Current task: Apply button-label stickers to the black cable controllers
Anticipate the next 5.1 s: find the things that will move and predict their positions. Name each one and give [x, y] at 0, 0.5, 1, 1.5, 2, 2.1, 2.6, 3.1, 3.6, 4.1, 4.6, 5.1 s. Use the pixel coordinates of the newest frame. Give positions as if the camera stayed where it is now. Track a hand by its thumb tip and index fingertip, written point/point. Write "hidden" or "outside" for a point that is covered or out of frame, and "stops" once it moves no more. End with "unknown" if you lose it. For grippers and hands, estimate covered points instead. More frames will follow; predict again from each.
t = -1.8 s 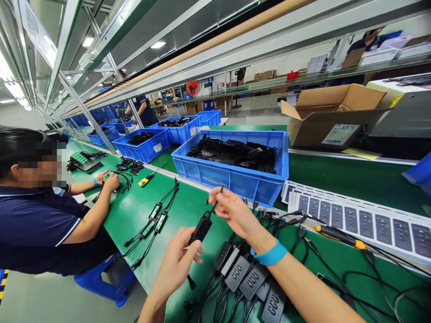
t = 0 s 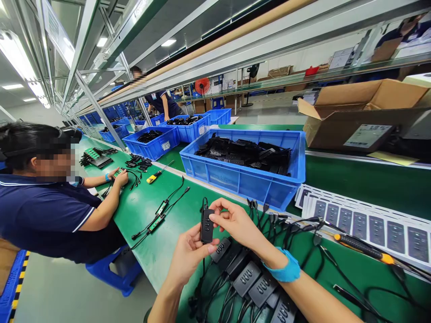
black cable controller: [205, 225] [204, 225] [206, 229] [219, 246] [223, 250] stops
black controller cover: [207, 226] [208, 226] [207, 229] [220, 245] [223, 249] stops
black cable controller: [156, 223] [156, 223] [156, 223] [156, 223] [156, 223] [156, 223] [156, 223] [156, 223] [156, 223] [160, 220] [131, 227] [195, 215]
black controller cover: hidden hidden hidden hidden hidden hidden hidden hidden hidden [217, 195] [210, 211] [204, 215]
handful of black covers: hidden hidden hidden hidden hidden hidden [253, 161] [213, 152] [203, 188] stops
left hand: [221, 247]/[215, 223] [220, 245]/[215, 225] [209, 237]/[211, 231] [206, 249]/[202, 228] [201, 254]/[203, 239] [201, 254]/[202, 239] [200, 254]/[204, 240] [227, 277]/[222, 239] [221, 267]/[220, 238] [156, 225]/[156, 225] [136, 224]/[134, 225] [205, 228]/[204, 213]
right hand: [207, 215]/[210, 213] [207, 216]/[210, 213] [207, 213]/[207, 224] [256, 170]/[256, 162] [249, 162]/[251, 158] [250, 166]/[252, 162] [248, 160]/[250, 157] [224, 153]/[217, 153] [209, 193]/[206, 193] [208, 195]/[207, 195] [202, 204]/[201, 207] [202, 207]/[202, 204]

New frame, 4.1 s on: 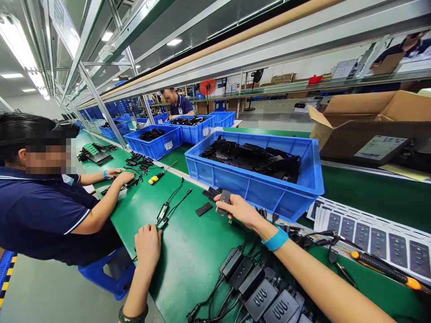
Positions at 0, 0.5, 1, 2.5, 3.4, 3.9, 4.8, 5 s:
black cable controller: [162, 224] [131, 232] [203, 224] [214, 234] [230, 261] stops
black controller cover: [224, 201] [218, 219] [213, 224] [215, 233] [230, 260] stops
black cable controller: [163, 212] [163, 212] [163, 212] [163, 212] [162, 211] [185, 217] [210, 233] [210, 236]
black controller cover: [203, 209] [203, 209] [203, 209] [203, 209] [203, 211] [221, 217] [212, 232] [211, 235]
left hand: [157, 230]/[157, 229] [138, 230]/[134, 230] [217, 240]/[213, 222] [211, 245]/[215, 238] [163, 216]/[160, 212] [192, 226]/[190, 221] [217, 242]/[220, 237] [213, 245]/[216, 241]
right hand: [216, 201]/[214, 201] [213, 212]/[210, 214] [213, 216]/[212, 212] [233, 207]/[222, 204] [205, 212]/[207, 212] [221, 212]/[211, 206] [212, 218]/[206, 220] [213, 220]/[209, 226]

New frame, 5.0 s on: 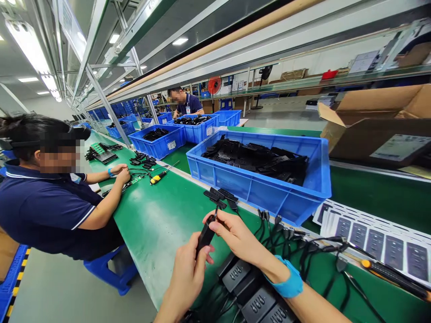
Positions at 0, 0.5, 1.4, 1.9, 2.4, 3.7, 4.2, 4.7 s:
black cable controller: [205, 236] [240, 262] [245, 275] [239, 234] hidden hidden hidden hidden
black controller cover: [207, 235] [236, 263] [245, 272] [238, 225] hidden hidden hidden hidden
bunch of unlabeled cable controllers: [257, 298] [257, 298] [267, 301] [246, 243] [251, 264] [254, 259] stops
yellow and black utility knife: [394, 277] [394, 277] [394, 277] [394, 277] hidden outside outside outside
left hand: [209, 245]/[213, 242] [235, 281]/[233, 265] outside/[263, 278] [249, 255]/[250, 223] outside unknown
right hand: [208, 220]/[206, 226] [263, 184]/[268, 177] [269, 313]/[277, 275] [270, 270]/[285, 240] outside outside outside outside

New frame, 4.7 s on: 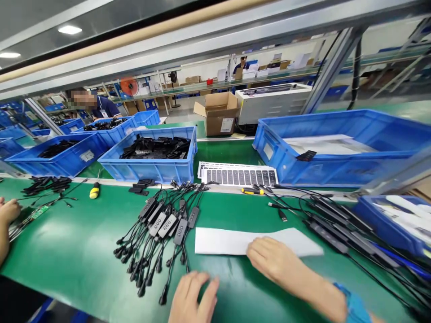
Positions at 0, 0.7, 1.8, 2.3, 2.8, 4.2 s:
sheet of button-label stickers: [256, 242] [260, 267] [265, 270] [266, 269] [269, 270] [252, 256]
left hand: [210, 290]/[218, 279] [228, 278]/[228, 285] [205, 265]/[206, 274] [212, 275]/[210, 279] [211, 262]/[209, 266] [272, 274]/[259, 262]
right hand: [250, 250]/[254, 262] [257, 276]/[261, 289] [256, 273]/[262, 284] [255, 272]/[263, 282] [253, 268]/[264, 282] [283, 272]/[286, 284]

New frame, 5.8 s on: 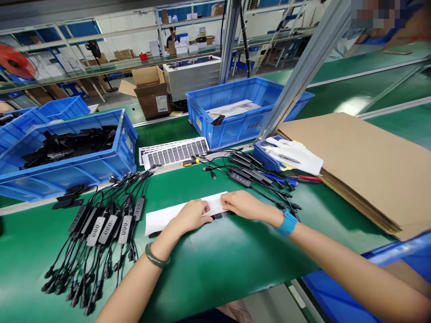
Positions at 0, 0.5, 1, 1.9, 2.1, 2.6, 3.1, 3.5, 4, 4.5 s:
sheet of button-label stickers: [192, 213] [196, 206] [193, 233] [163, 207] stops
black button-label sticker: hidden hidden hidden [223, 177] [197, 192] [163, 205] [148, 235] [148, 236] stops
black cable controller: [125, 229] [125, 229] [125, 229] [125, 229] [124, 232] [127, 227] [148, 234] stops
left hand: [210, 218]/[207, 213] [201, 208]/[196, 207] [133, 255]/[130, 234] [129, 261]/[124, 251] [124, 241]/[119, 232] [135, 234]/[136, 222] [159, 249]/[157, 226] [159, 249]/[157, 225] [159, 247]/[159, 225] [159, 244]/[160, 221]
right hand: [224, 205]/[226, 209] [222, 203]/[224, 208] [226, 182]/[228, 195] [230, 173]/[234, 174] [205, 185]/[207, 185] [165, 194]/[168, 192] [142, 219]/[148, 218] stops

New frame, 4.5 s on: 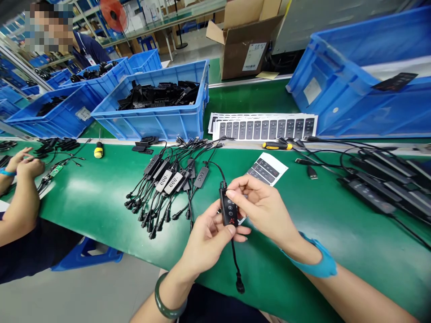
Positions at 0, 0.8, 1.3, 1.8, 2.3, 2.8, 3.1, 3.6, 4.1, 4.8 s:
sheet of button-label stickers: [257, 184] [257, 184] [257, 184] [257, 184] [249, 200] [248, 199] [245, 210] stops
black button-label sticker: [230, 210] [226, 202] [226, 209] [230, 201] hidden hidden hidden hidden hidden hidden
black button-label sticker: hidden hidden hidden hidden [267, 166] [274, 166] [295, 137] [252, 161] [252, 164] [227, 201]
black cable controller: hidden hidden hidden hidden hidden hidden [189, 170] [191, 173] [170, 159] [217, 201]
left hand: [244, 225]/[236, 197] [246, 229]/[237, 205] [236, 213]/[237, 212] [235, 207]/[239, 200] [215, 226]/[219, 211] [224, 244]/[238, 238] [203, 192]/[200, 185] [205, 187]/[197, 182] [165, 166]/[173, 163] [236, 222]/[228, 194]
right hand: [225, 190]/[228, 193] [216, 215]/[216, 179] [228, 188]/[215, 188] [230, 186]/[219, 174] [347, 158]/[359, 146] [269, 154]/[272, 156] [314, 131]/[319, 133] [268, 153]/[268, 153] [269, 154]/[268, 153] [225, 187]/[225, 184]

